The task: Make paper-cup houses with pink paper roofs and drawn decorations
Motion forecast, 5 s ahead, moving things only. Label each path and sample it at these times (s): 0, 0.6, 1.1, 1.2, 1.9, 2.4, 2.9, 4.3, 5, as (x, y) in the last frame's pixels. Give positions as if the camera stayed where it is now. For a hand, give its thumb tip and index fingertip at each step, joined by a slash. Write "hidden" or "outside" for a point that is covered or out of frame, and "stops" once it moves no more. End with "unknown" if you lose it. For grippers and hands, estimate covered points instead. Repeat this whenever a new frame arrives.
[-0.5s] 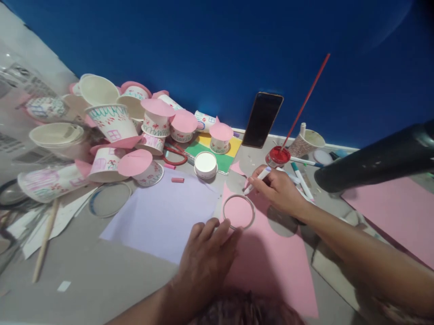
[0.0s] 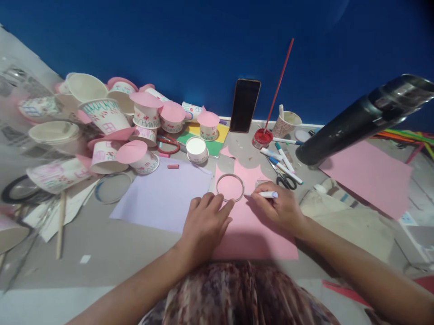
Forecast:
metal bangle ring: (230, 187) (230, 189) (230, 188) (229, 188) hidden hidden (230, 189) (175, 181) (235, 189)
white marker with purple end: (263, 195) (252, 218) (271, 204) (277, 194) (212, 187) (201, 196) (209, 165) (264, 157) (269, 159)
left hand: (226, 215)/(233, 202) (227, 216)/(232, 189) (230, 218)/(233, 198) (232, 219)/(232, 202) (231, 229)/(228, 200) (232, 230)/(226, 202) (230, 230)/(228, 202) (194, 195)/(190, 191) (230, 201)/(233, 205)
right hand: (254, 194)/(253, 198) (243, 219)/(243, 218) (254, 205)/(255, 206) (265, 195)/(265, 198) (206, 195)/(217, 194) (203, 202)/(206, 199) (204, 170)/(212, 171) (270, 161)/(263, 159) (268, 161)/(265, 159)

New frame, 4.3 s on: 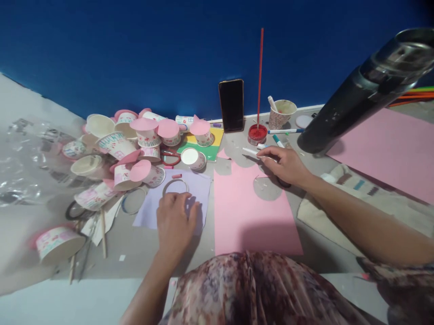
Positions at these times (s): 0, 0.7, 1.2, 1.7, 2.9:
metal bangle ring: (176, 190) (229, 192) (227, 189) (226, 189) (222, 188)
white marker with purple end: (256, 155) (260, 158) (251, 165) (250, 195) (248, 193)
left hand: (193, 201)/(191, 198) (224, 203)/(228, 206) (218, 206)/(222, 204) (217, 209)/(223, 203) (212, 204)/(221, 199)
right hand: (262, 158)/(257, 157) (257, 160)/(257, 157) (255, 166)/(248, 166) (253, 197)/(238, 198) (249, 192)/(235, 195)

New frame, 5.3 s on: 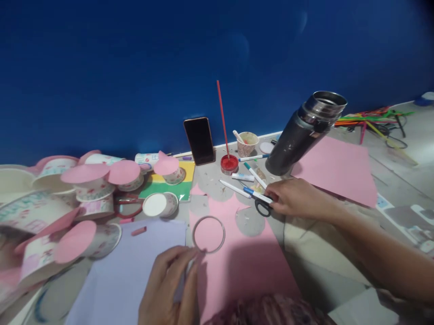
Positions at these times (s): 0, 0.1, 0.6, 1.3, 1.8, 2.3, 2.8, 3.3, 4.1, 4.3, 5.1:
white marker with teal end: (261, 197) (258, 206) (246, 237) (251, 197) (256, 188) (248, 202) (243, 215) (231, 229) (225, 182) (229, 186) (224, 198)
white marker with pink end: (257, 177) (257, 177) (257, 177) (257, 177) (257, 177) (257, 177) (257, 177) (257, 177) (256, 175) (254, 175) (258, 200)
blue marker cap: (248, 190) (244, 200) (210, 266) (146, 255) (147, 271) (158, 260) (200, 242) (211, 242) (212, 187) (217, 186) (206, 193)
left hand: (191, 268)/(197, 248) (200, 261)/(200, 236) (215, 268)/(219, 270) (144, 260)/(148, 254) (200, 272)/(214, 263) (155, 262)/(159, 256) (203, 245)/(207, 235) (210, 243)/(218, 239) (215, 190)/(216, 179) (223, 192)/(225, 170) unknown
right hand: (276, 201)/(272, 202) (276, 214)/(272, 216) (241, 267)/(231, 252) (243, 200)/(242, 201) (247, 188)/(252, 192) (242, 201)/(245, 203) (239, 216)/(238, 217) (232, 231)/(227, 227) (261, 185)/(260, 178) (267, 185)/(260, 180) (258, 201)/(262, 215)

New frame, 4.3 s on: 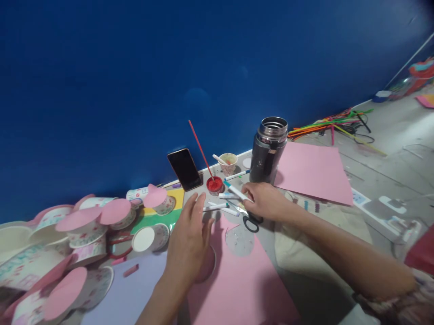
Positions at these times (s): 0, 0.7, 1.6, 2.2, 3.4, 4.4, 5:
white marker with teal end: (217, 207) (215, 219) stops
white marker with pink end: (238, 192) (232, 218) (223, 216) (212, 228) (144, 275) (197, 278) outside
blue marker cap: (204, 209) (198, 217) stops
teal marker cap: (227, 183) hidden (205, 190) stops
right hand: (249, 200)/(244, 197) (235, 220)/(243, 232) (230, 215)/(224, 207) (222, 216)/(227, 220) (165, 256)/(180, 250) (216, 259)/(218, 261) (217, 306)/(219, 310)

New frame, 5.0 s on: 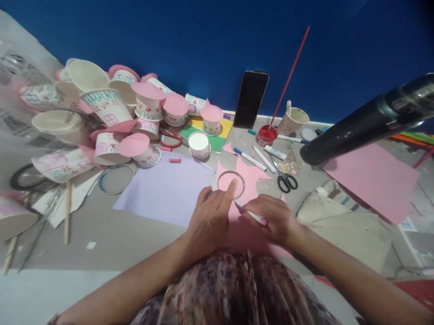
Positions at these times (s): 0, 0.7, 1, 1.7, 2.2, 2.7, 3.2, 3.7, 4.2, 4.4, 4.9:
metal bangle ring: (231, 185) (230, 185) (230, 185) (231, 185) (232, 185) (201, 183) (182, 184) stops
pink paper sheet with cutouts: (252, 212) (252, 212) (252, 212) (252, 212) (252, 212) (252, 212) (252, 212) (255, 211) (238, 204) (240, 206) (245, 209)
white marker with pink end: (252, 214) (282, 188) (240, 175) (202, 181) (242, 149) (291, 171) (289, 170) (292, 171) (298, 173) (297, 175) (301, 173)
left hand: (225, 209)/(236, 182) (233, 217)/(235, 201) (234, 226)/(233, 199) (238, 230)/(232, 198) (237, 227)/(230, 198) (203, 198)/(202, 201) (194, 207)/(191, 210) (218, 214)/(215, 217) (220, 205)/(201, 177) (222, 203)/(211, 179) (184, 192)/(182, 192)
right hand: (244, 213)/(242, 217) (277, 187)/(272, 190) (233, 180)/(237, 185) (203, 189)/(208, 189) (237, 147)/(244, 156) (289, 174)/(283, 164) (292, 172)/(287, 167) (293, 172)/(288, 170) (297, 171)/(292, 167) stops

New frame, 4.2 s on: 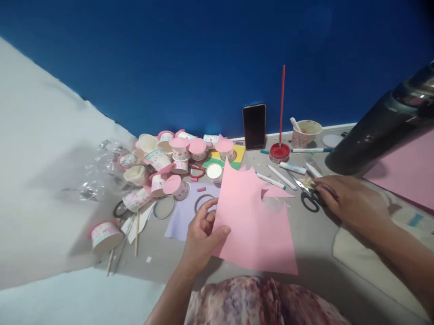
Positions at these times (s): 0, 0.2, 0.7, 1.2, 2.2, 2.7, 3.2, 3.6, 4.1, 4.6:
pink paper sheet with cutouts: (252, 226) (258, 227) (268, 231) (268, 231) (268, 231) (268, 231) (268, 231) (271, 230) (259, 203) (264, 193)
white marker with pink end: (325, 188) (325, 189) (328, 187) (325, 188) (292, 200) (309, 180) (327, 167) (327, 167) (327, 167) hidden
pink marker cap: (201, 189) (201, 189) (201, 189) (220, 191) (273, 196) (291, 171) (320, 151) (320, 151) hidden hidden
black-handled scissors: (307, 194) (307, 194) (307, 194) (307, 194) (307, 194) (307, 194) (307, 194) (317, 194) (336, 174) (308, 158)
left hand: (231, 226)/(218, 202) (234, 225)/(227, 202) (209, 215)/(207, 215) (199, 188)/(202, 194) (272, 195)/(278, 198) (260, 191)/(253, 186) (235, 228)/(227, 214) (248, 223)/(244, 223) (234, 199)/(230, 187) (242, 201)/(244, 189)
right hand: (320, 186)/(316, 182) (319, 186)/(315, 182) (316, 188)/(314, 179) (318, 186)/(312, 180) (308, 202)/(296, 201) (320, 180)/(306, 179) (310, 198)/(316, 198) (322, 200)/(331, 206) (342, 175)/(319, 184) (290, 171)/(293, 172)

